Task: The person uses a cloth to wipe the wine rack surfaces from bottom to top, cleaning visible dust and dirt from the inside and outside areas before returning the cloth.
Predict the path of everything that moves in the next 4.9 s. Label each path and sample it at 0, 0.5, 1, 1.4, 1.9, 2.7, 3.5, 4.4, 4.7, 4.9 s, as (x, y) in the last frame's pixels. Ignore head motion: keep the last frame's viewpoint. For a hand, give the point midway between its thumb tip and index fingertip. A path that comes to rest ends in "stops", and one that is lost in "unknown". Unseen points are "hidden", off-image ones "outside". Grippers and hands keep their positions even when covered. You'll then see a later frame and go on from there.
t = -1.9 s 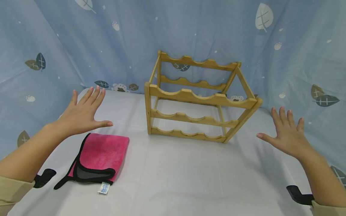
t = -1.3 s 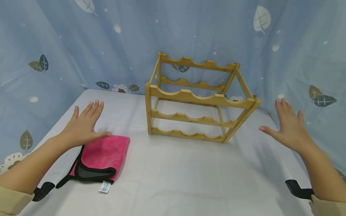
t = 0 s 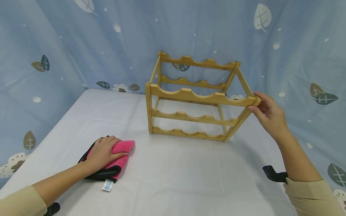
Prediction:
pink cloth with black trim: (107, 159) (126, 133) (134, 103) (140, 103) (140, 117) (139, 138) (143, 143) (162, 144) (174, 146) (180, 145)
left hand: (122, 149) (130, 122) (135, 92) (142, 91) (143, 108) (147, 129) (155, 135) (174, 137) (188, 140) (194, 139)

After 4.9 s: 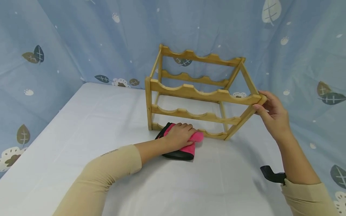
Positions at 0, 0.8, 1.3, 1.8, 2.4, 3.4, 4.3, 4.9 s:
pink cloth with black trim: (181, 144) (205, 143) (207, 147) (213, 141) (232, 128) (219, 117) (171, 113) (144, 113)
left hand: (195, 137) (220, 139) (225, 141) (234, 136) (250, 115) (231, 99) (174, 95) (141, 96)

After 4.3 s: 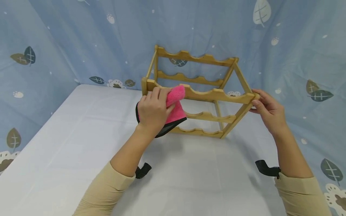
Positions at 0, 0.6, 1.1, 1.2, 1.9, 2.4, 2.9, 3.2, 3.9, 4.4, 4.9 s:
pink cloth with black trim: (168, 112) (141, 113) (138, 125) (140, 126) (154, 125) (159, 127) (170, 126) (180, 128) (200, 131) (208, 136) (192, 136)
left hand: (171, 94) (138, 96) (142, 111) (145, 114) (164, 114) (168, 116) (179, 117) (191, 118) (210, 122) (220, 128) (198, 124)

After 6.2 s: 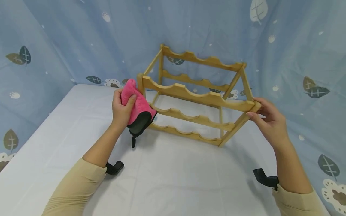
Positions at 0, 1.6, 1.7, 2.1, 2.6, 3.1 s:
pink cloth with black trim: (137, 108) (134, 100) (135, 101) (137, 100) (156, 97) (136, 109)
wooden wine rack: (192, 97) (185, 107) (185, 107) (186, 106) (202, 109) (193, 107)
left hand: (129, 91) (129, 81) (128, 82) (131, 81) (153, 80) (134, 89)
right hand: (251, 107) (208, 138) (228, 128) (257, 99) (271, 113) (250, 116)

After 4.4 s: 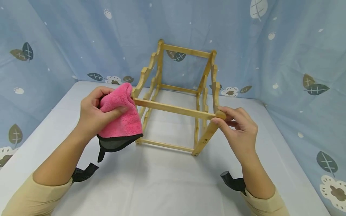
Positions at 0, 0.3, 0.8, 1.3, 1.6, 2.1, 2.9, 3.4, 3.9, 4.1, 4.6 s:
pink cloth with black trim: (119, 118) (120, 119) (122, 133) (129, 150) (130, 158) (132, 162) (154, 166) (173, 171) (181, 172) (189, 166) (204, 149)
left hand: (119, 102) (119, 98) (123, 115) (131, 133) (133, 140) (136, 146) (164, 149) (187, 155) (196, 159) (203, 154) (212, 134)
right hand: (215, 115) (215, 115) (215, 115) (216, 115) (216, 115) (216, 115) (217, 115) (217, 115) (218, 115) (218, 115) (222, 112)

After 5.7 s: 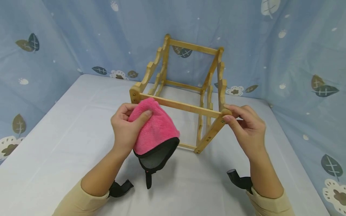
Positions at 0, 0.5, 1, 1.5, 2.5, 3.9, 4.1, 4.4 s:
pink cloth with black trim: (154, 133) (159, 148) (189, 137) (196, 124) (205, 88) (207, 83) (205, 86) (205, 91)
left hand: (145, 109) (157, 127) (194, 116) (210, 104) (217, 69) (206, 66) (203, 70) (205, 78)

